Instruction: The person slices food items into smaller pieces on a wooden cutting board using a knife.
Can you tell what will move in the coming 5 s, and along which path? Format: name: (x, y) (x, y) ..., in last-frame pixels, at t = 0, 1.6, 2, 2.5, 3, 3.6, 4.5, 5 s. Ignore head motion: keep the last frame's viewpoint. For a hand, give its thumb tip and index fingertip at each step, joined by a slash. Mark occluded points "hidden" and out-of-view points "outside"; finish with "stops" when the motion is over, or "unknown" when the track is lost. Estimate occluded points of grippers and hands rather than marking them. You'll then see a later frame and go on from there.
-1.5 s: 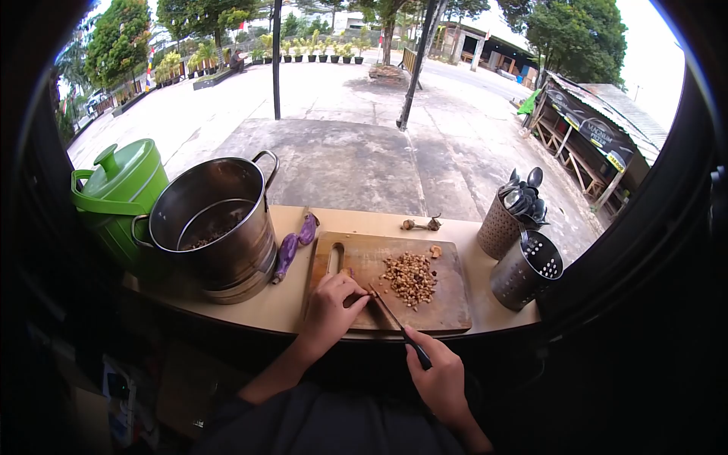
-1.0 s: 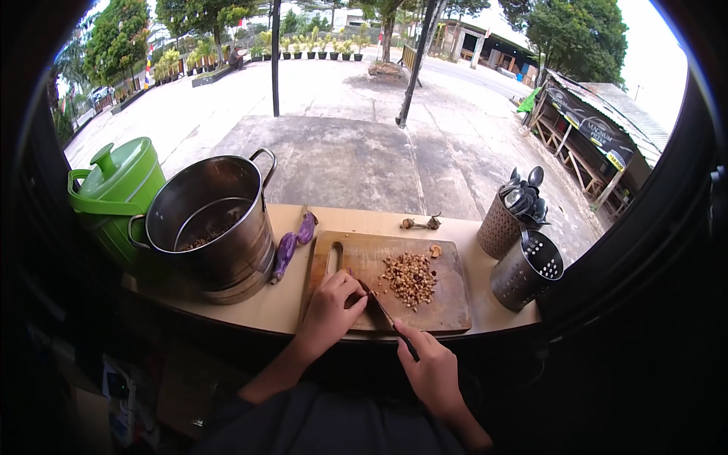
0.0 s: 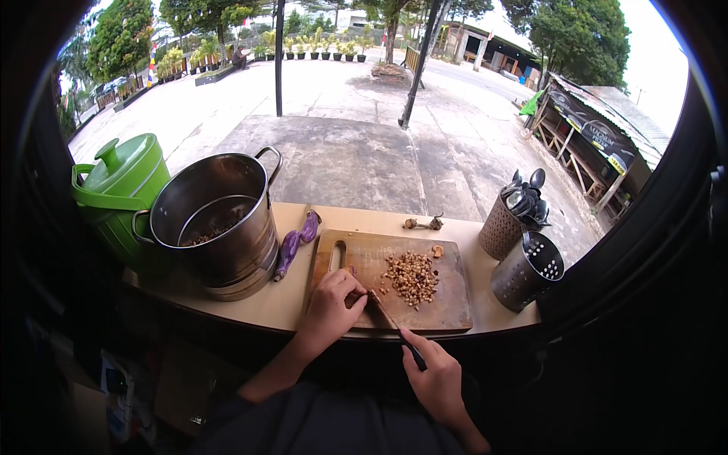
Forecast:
black-handled kitchen knife: (396, 328) (397, 322) (389, 327) (393, 326) (393, 326) (394, 326) (412, 322) (383, 334)
small bunch of eggplant strips: (366, 293) (364, 292) (363, 294) (361, 293) (361, 293) (371, 291) (387, 289) hidden
right hand: (404, 351)/(405, 328) (405, 343)/(406, 322) (397, 352)/(395, 327) (403, 346)/(406, 327) (401, 347)/(405, 329) (405, 348)/(404, 326) (426, 348)/(426, 327) (406, 359)/(404, 338)

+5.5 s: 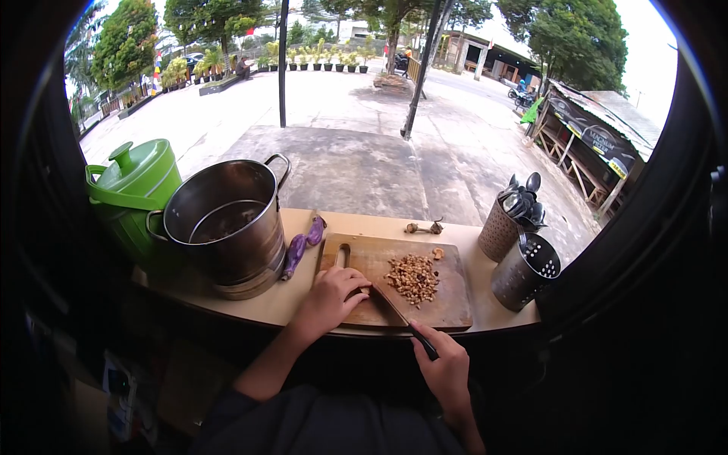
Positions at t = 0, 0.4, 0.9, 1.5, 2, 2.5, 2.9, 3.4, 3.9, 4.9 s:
black-handled kitchen knife: (404, 320) (397, 322) (388, 320) (387, 320) (380, 319) (378, 321) (373, 310) (375, 317) (380, 318) (370, 308)
left hand: (366, 298)/(367, 284) (364, 310)/(364, 288) (361, 308)/(363, 289) stops
right hand: (415, 340)/(416, 319) (406, 343)/(408, 324) (394, 343)/(395, 323) (390, 344)/(394, 322) (383, 342)/(386, 318) (381, 345)/(384, 323) (377, 332)/(381, 311) (377, 342)/(380, 318) (382, 338)/(387, 316) (371, 330)/(374, 308)

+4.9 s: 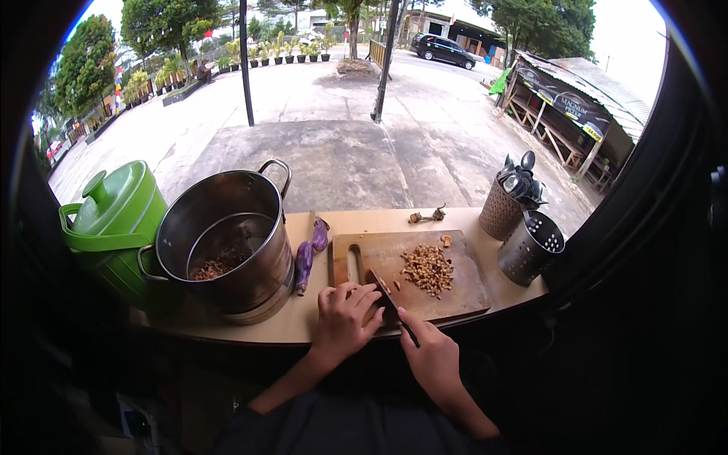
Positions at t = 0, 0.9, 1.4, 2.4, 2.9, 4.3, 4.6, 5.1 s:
black-handled kitchen knife: (397, 308) (407, 323) (394, 308) (404, 322) (399, 313) (445, 334) (428, 332) (415, 332)
left hand: (381, 313)/(377, 294) (379, 311)/(376, 296) (379, 311)/(376, 297) (377, 313)/(375, 300) (376, 311)/(376, 299) (381, 295)/(379, 287) (385, 309)/(377, 295) (382, 307)/(378, 299)
right hand: (401, 331)/(402, 308) (412, 342)/(414, 320) (404, 331)/(404, 313) (410, 341)/(411, 321) (406, 333)/(407, 314) (454, 356)/(459, 338) (439, 354)/(442, 335) (421, 351)/(424, 330)

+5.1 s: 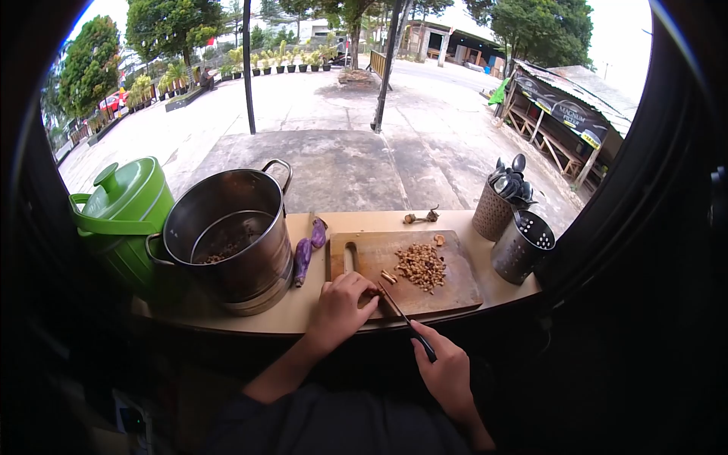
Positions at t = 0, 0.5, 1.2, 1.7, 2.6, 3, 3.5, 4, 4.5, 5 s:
black-handled kitchen knife: (407, 322) (397, 313) (405, 323) (391, 308) (394, 316) (406, 320) (396, 321) (400, 314) (399, 318) (393, 311)
right hand: (414, 341)/(415, 320) (405, 333)/(405, 315) (411, 342)/(411, 323) (399, 328)/(399, 310) (400, 336)/(398, 314) (407, 334)/(409, 315) (405, 339)/(405, 321) (409, 330)/(411, 314) (408, 336)/(410, 317) (401, 328)/(402, 311)

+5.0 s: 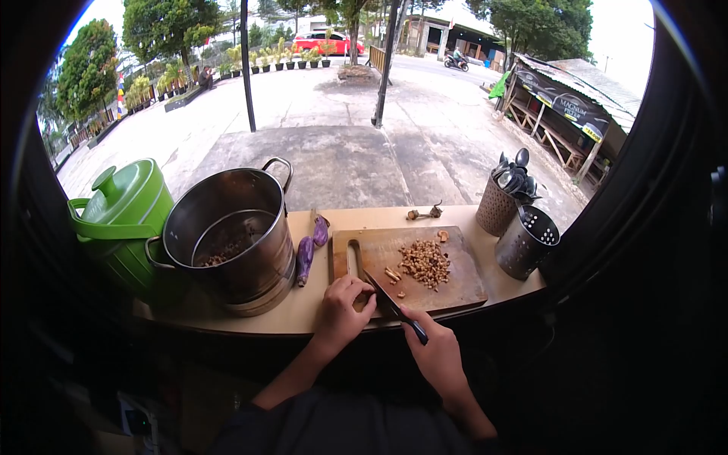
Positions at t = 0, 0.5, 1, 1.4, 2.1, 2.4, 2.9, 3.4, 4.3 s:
black-handled kitchen knife: (397, 309) (400, 313) (396, 310) (397, 309) (403, 314) (400, 315) (403, 315) (401, 313) (415, 306)
browned eggplant slice: (371, 295) (369, 294) (369, 294) (370, 295) (373, 295) (371, 295) (373, 295) (373, 294) (385, 289)
right hand: (406, 327)/(406, 310) (408, 330)/(409, 313) (403, 326)/(403, 308) (404, 326)/(405, 307) (413, 332)/(415, 315) (410, 333)/(411, 316) (412, 331)/(414, 314) (409, 330)/(411, 313) (420, 323)/(423, 304)

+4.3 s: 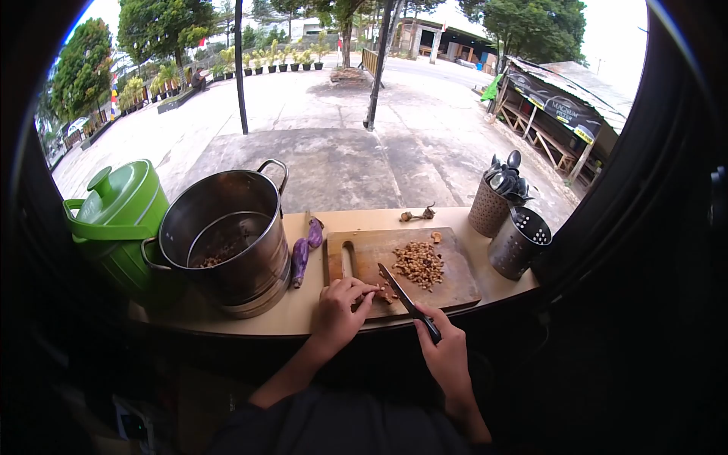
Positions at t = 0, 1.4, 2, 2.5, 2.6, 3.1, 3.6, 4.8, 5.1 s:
black-handled kitchen knife: (411, 306) (424, 310) (411, 315) (413, 314) (412, 316) (409, 322) (395, 304) (392, 300) (401, 298)
cut eggplant strips: (384, 275) (369, 271) (375, 282) (376, 283) (375, 283) stops
left hand: (371, 298)/(372, 290) (370, 278)/(363, 271) (379, 291)/(376, 281) (377, 289)/(376, 280) (378, 289)/(376, 280) (378, 292)/(375, 286) (376, 294)/(374, 288) (374, 291)/(368, 288) (376, 290)/(368, 286)
right hand: (415, 323)/(418, 304) (433, 333)/(432, 313) (419, 332)/(421, 314) (420, 330)/(423, 313) unknown

